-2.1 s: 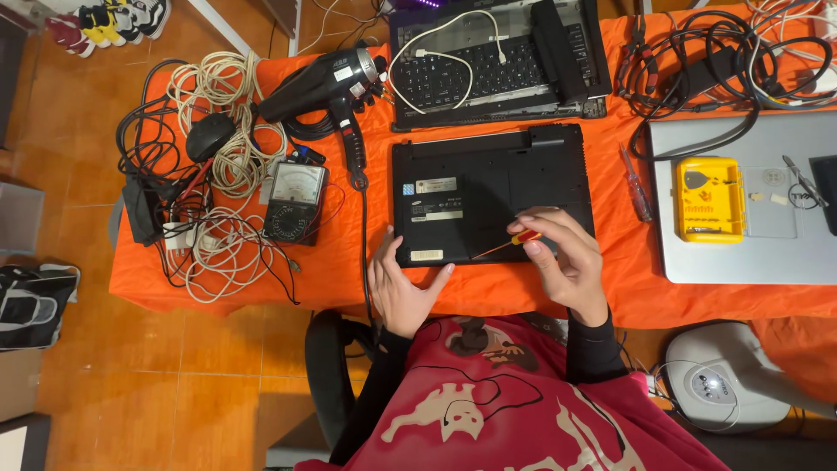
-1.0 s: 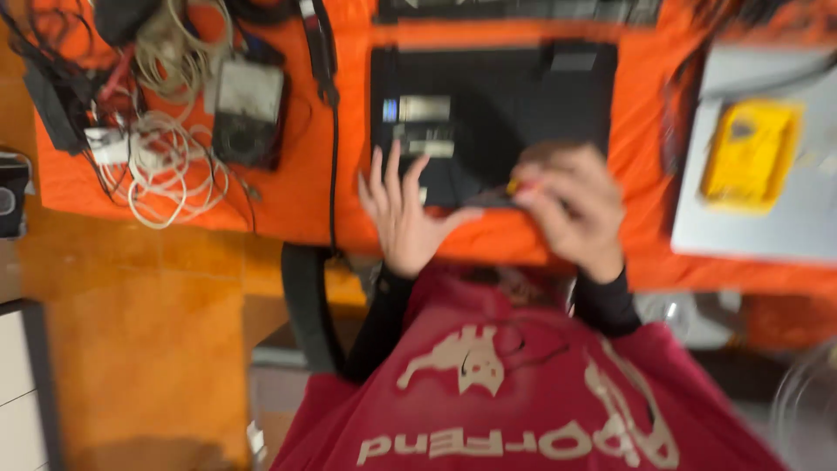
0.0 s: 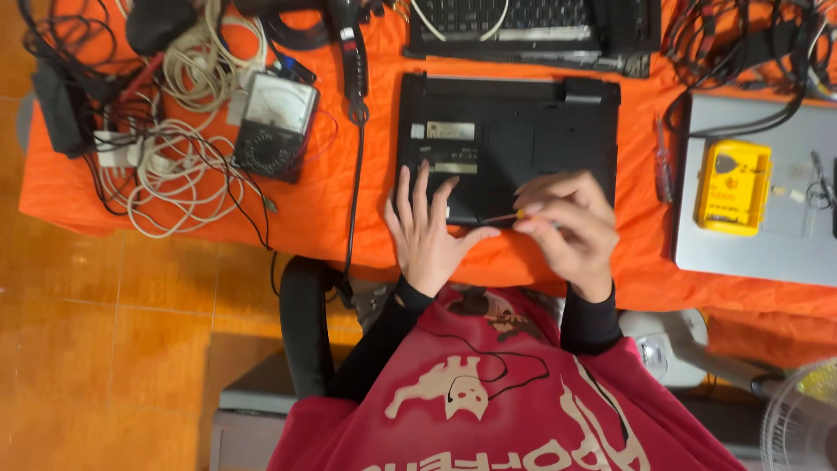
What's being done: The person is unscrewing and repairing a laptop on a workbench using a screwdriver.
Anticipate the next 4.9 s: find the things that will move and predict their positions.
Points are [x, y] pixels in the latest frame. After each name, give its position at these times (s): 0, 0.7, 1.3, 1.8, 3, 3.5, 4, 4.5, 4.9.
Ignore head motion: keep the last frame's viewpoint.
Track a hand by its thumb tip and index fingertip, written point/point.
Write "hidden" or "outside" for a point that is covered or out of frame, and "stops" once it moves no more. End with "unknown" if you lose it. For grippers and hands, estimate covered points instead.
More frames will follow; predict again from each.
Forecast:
red and yellow screwdriver: [518, 215] [517, 217] [515, 211] [512, 218] [512, 221] [513, 225] [513, 231] stops
right hand: [518, 222]/[533, 204] [506, 227]/[509, 222] [501, 223]/[514, 209] [514, 224]/[516, 204] [508, 234]/[510, 221] [506, 236]/[517, 222] [503, 247]/[514, 230] [509, 249]/[516, 227] [516, 240]/[521, 227]

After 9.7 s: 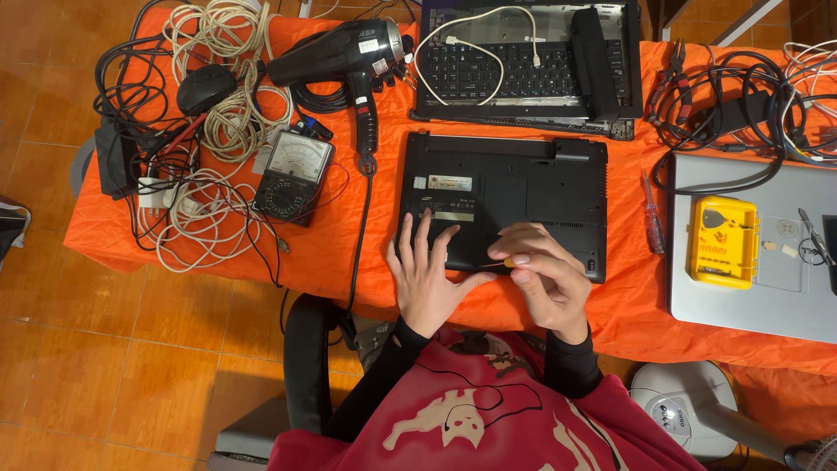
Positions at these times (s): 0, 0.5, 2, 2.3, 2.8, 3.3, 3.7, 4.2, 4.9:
red and yellow screwdriver: [506, 263] [509, 264] [501, 264] [496, 269] [501, 266] [503, 248] [503, 250] [508, 250] [782, 249]
right hand: [512, 273]/[515, 260] [514, 274]/[515, 265] [506, 274]/[510, 253] [495, 280]/[502, 267] [498, 271]/[506, 258] [505, 250]/[518, 223] [516, 251]/[519, 226] [518, 256]/[526, 232] [827, 269]/outside

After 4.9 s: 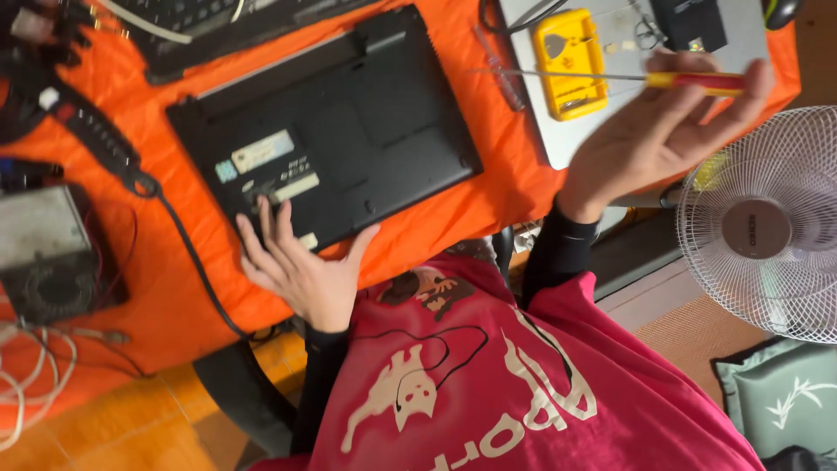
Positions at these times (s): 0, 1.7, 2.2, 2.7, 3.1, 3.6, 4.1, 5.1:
red and yellow screwdriver: [646, 79] [591, 118] [582, 79] outside [490, 19] [503, 50] [487, 36] [455, 14]
left hand: [374, 220]/[284, 202] [365, 204]/[255, 185] [353, 219]/[253, 200] [353, 222]/[282, 208] [470, 171]/[467, 128] [476, 176]/[481, 141] [470, 167]/[463, 139] [471, 175]/[464, 136]
right hand: [690, 91]/[767, 71] [639, 112]/[619, 114] [618, 87]/[609, 89] outside [494, 18]/[502, 17] [509, 49]/[519, 49] [505, 22]/[506, 21] outside

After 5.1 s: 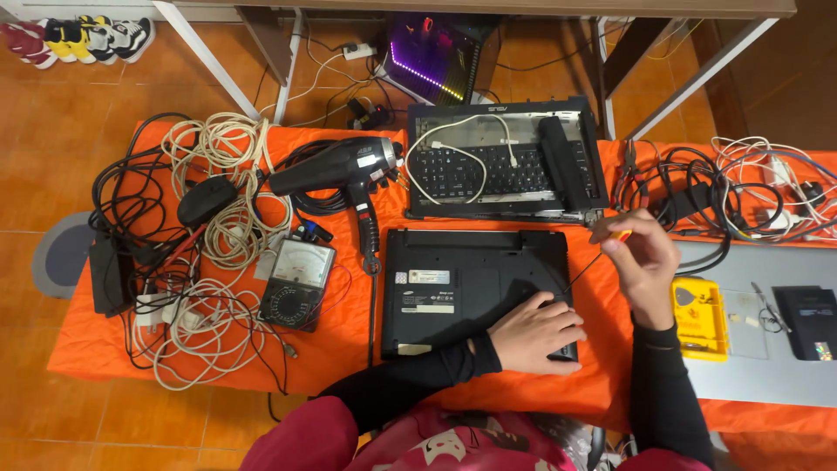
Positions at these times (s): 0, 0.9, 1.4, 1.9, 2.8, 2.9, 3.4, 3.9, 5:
left hand: [576, 368]/[578, 334] [569, 364]/[569, 337] [572, 355]/[562, 330] [575, 344]/[559, 330] [576, 344]/[561, 330] [577, 345]/[561, 332] [572, 345]/[557, 331] [570, 341]/[559, 327] [567, 339]/[559, 322]
right hand: [600, 241]/[612, 227] [612, 241]/[626, 227] [617, 251]/[618, 234] [597, 240]/[612, 227] [606, 248]/[611, 228] [601, 247]/[609, 230] [611, 245]/[623, 229] [603, 246]/[616, 235] [625, 245]/[637, 224]

